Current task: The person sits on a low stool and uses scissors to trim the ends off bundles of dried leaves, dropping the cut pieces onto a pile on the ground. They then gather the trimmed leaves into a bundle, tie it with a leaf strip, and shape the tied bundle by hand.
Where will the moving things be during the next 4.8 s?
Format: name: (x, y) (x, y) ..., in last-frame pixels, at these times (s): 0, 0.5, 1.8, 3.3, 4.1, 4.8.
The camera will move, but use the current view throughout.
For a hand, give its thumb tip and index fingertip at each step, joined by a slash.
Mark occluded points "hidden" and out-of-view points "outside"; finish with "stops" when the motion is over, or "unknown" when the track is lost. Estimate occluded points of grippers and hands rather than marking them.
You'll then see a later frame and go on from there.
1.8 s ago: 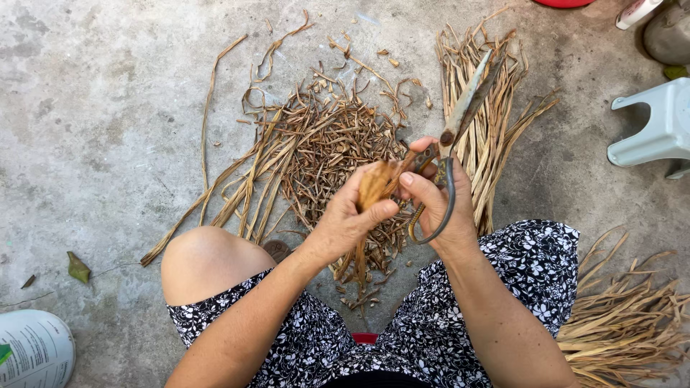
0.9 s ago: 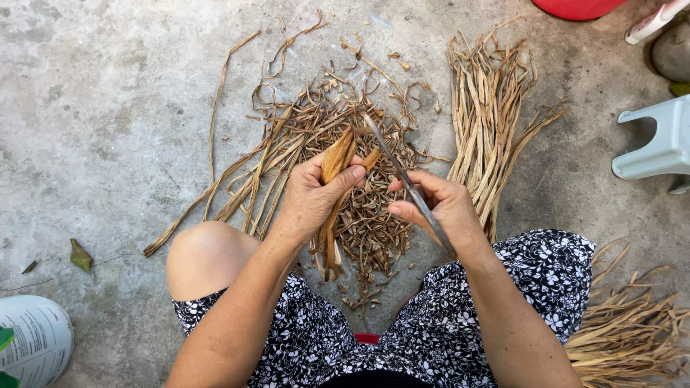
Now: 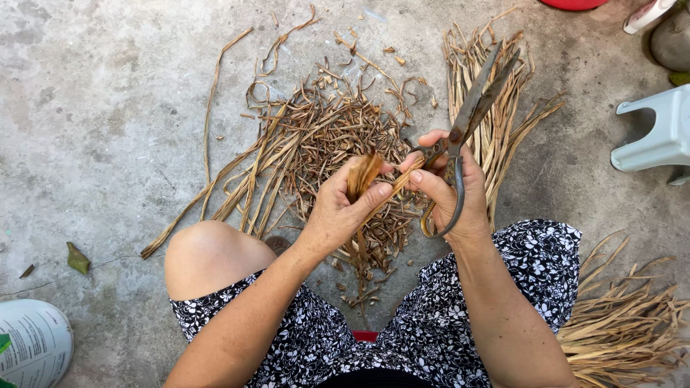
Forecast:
large metal scissors: (455, 138) (395, 181) (489, 127) (365, 293) (397, 189) (379, 216)
small bunch of dried leaves: (369, 192) (343, 182) (437, 154) (311, 231) (314, 198) (320, 204)
left hand: (386, 188)/(385, 167) (367, 167)/(356, 163) (355, 145)/(376, 170) (259, 128)/(271, 116) (333, 188)/(346, 186) (313, 194)/(340, 213)
right hand: (414, 174)/(426, 141) (368, 207)/(388, 163) (422, 156)/(449, 129) (385, 304)/(368, 293) (400, 227)/(385, 200) (390, 248)/(357, 217)

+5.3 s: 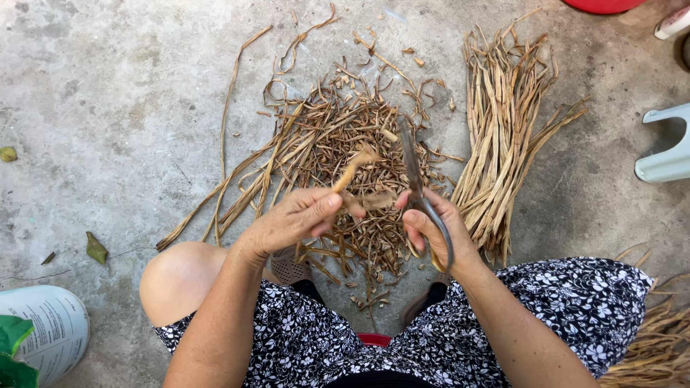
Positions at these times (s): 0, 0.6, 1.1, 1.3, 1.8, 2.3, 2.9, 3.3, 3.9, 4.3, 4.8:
large metal scissors: (416, 191) (380, 209) (642, 170) outside outside outside outside (689, 232) (605, 196) (592, 150) (518, 113)
small bunch of dried leaves: (343, 205) (363, 191) (508, 204) (546, 212) (351, 141) (494, 107) (482, 163) hidden hidden hidden hidden
small bunch of dried leaf stalks: hidden hidden hidden hidden hidden hidden (277, 171) (277, 171) (277, 171) (286, 181) (271, 96)
left hand: (340, 198)/(360, 216) (338, 194)/(333, 132) (392, 287)/(405, 275) (377, 280)/(386, 282) (372, 129)/(372, 132) (514, 119)/(498, 109) (471, 234)/(462, 199) (444, 235)/(441, 220) (288, 216)/(262, 206) (293, 211)/(287, 211) (224, 45)/(253, 50)
right hand: (400, 217)/(397, 207) (350, 217)/(360, 184) (599, 151)/(608, 147) (674, 182)/(676, 179) outside outside/(689, 225) outside outside (620, 185)/(612, 190) (596, 150)/(576, 146) (492, 142)/(495, 128)

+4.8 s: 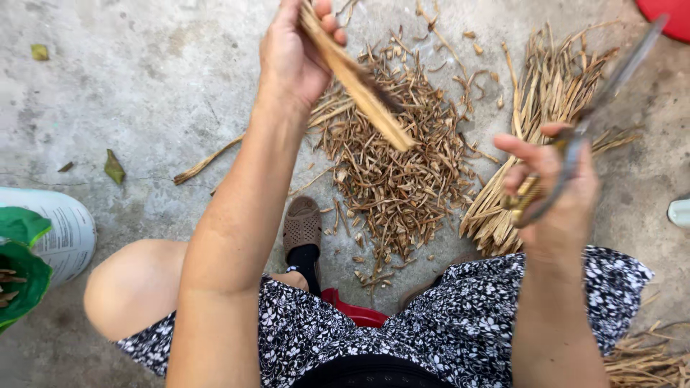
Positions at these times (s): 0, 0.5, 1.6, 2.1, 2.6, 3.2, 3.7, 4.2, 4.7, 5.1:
large metal scissors: (582, 124) (476, 128) (463, 163) (440, 163) (538, 137) (538, 130) (442, 165) (472, 155) (538, 137) (544, 129)
small bunch of dried leaf stalks: (329, 48) (431, 158) (386, 121) (414, 133) (429, 156) (439, 209) (401, 158) (412, 168) (443, 174) (427, 170)
left hand: outside (421, 114)/(450, 133) (389, 125)/(395, 113) (416, 149)/(417, 135) (425, 171)/(435, 146) (425, 188)/(449, 205) (385, 132)/(403, 140) (402, 150)/(415, 154) (426, 183)/(427, 181) (417, 164)/(419, 136)
right hand: (546, 148)/(551, 135) (429, 152)/(460, 122) (433, 189)/(447, 144) (414, 180)/(427, 150) (473, 154)/(502, 129) (476, 163)/(498, 132) (394, 191)/(422, 156) (431, 167)/(454, 140) (486, 155)/(507, 131) (484, 151)/(506, 130)

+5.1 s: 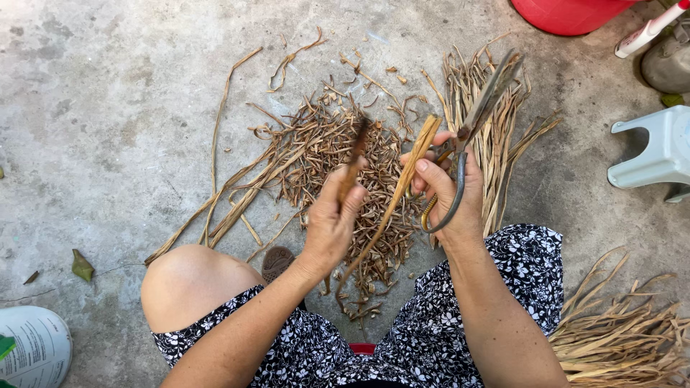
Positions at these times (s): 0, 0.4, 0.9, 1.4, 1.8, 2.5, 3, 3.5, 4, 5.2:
large metal scissors: (464, 134) (423, 152) (381, 172) (378, 182) (402, 173) (435, 149) (438, 142) (399, 187) (401, 176) (369, 192)
small bunch of dried leaf stalks: (361, 194) (358, 194) (337, 190) (341, 192) (345, 192) (373, 205) (363, 204) (327, 190) (325, 190) (333, 189)
left hand: (365, 190)/(361, 164) (375, 193)/(355, 160) (353, 176)/(345, 166) (361, 184)/(352, 174) (362, 189)/(362, 179) (385, 209)/(387, 191) (382, 211)/(373, 199) (348, 189)/(343, 182) (342, 182)/(342, 172) (349, 183)/(346, 178)
right hand: (420, 163)/(434, 142) (388, 179)/(398, 158) (356, 210)/(383, 161) (355, 210)/(371, 174) (373, 193)/(383, 173) (393, 180)/(407, 154) (399, 174)/(410, 149) (385, 217)/(384, 186) (379, 205)/(385, 185) (346, 217)/(359, 190)

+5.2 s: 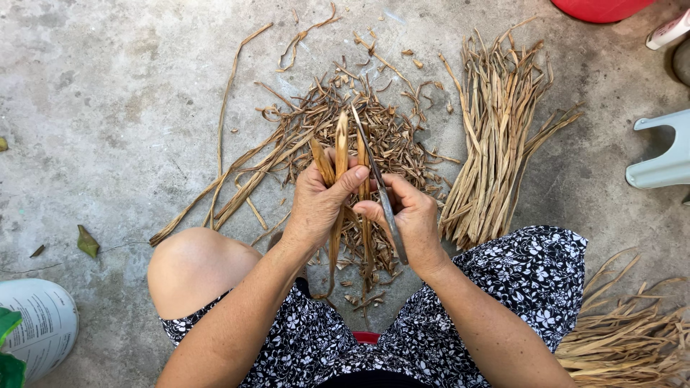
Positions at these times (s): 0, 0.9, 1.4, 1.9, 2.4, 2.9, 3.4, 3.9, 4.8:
large metal scissors: (379, 183) (392, 150) (474, 164) (359, 265) (419, 205) (434, 170) (413, 172) (410, 156) (416, 149)
small bunch of dried leaf stalks: (343, 178) (357, 158) (428, 179) (329, 210) (307, 188) (299, 214) (283, 211) (295, 217) (292, 215)
left hand: (360, 172)/(357, 167) (374, 157)/(384, 144) (355, 156)/(395, 173) (296, 110)/(314, 98) (317, 140)/(335, 132) (338, 196)/(351, 201) (293, 197)/(322, 202) (312, 209)/(338, 213) (312, 202)/(338, 206)
right hand: (355, 208)/(369, 180) (358, 194)/(377, 161) (406, 190)/(433, 156) (353, 282)/(344, 269) (400, 231)/(403, 194) (419, 199)/(419, 165) (424, 195)/(395, 174) (422, 176)/(393, 175) (424, 167)/(396, 166)

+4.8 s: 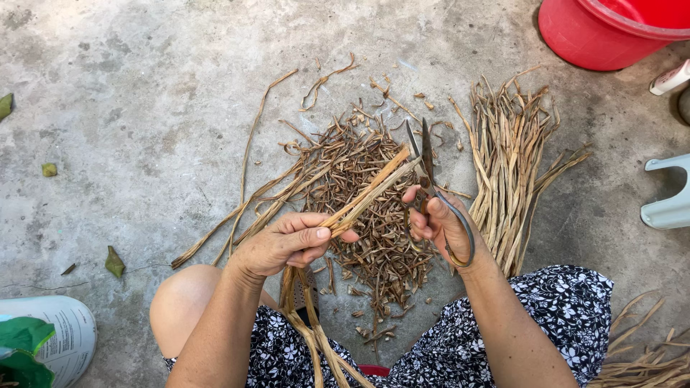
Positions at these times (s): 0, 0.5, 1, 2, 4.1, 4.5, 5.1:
large metal scissors: (426, 183) (376, 208) (471, 168) outside hidden (616, 250) (625, 249)
small bunch of dried leaf stalks: (307, 242) (337, 234) (435, 200) (439, 123) hidden hidden hidden
few long dried leaf strands: (275, 205) (275, 205) (275, 205) (275, 205) (275, 205) (297, 176) (263, 163)
left hand: (327, 230)/(351, 235) (325, 174)/(342, 169) (433, 250)/(428, 206) (458, 124)/(455, 113) (261, 236)/(256, 229) (295, 219)/(276, 213) (247, 207)/(237, 205)
right hand: (434, 201)/(407, 199) (350, 253)/(359, 208) (429, 188)/(435, 173) outside/(682, 257) unknown

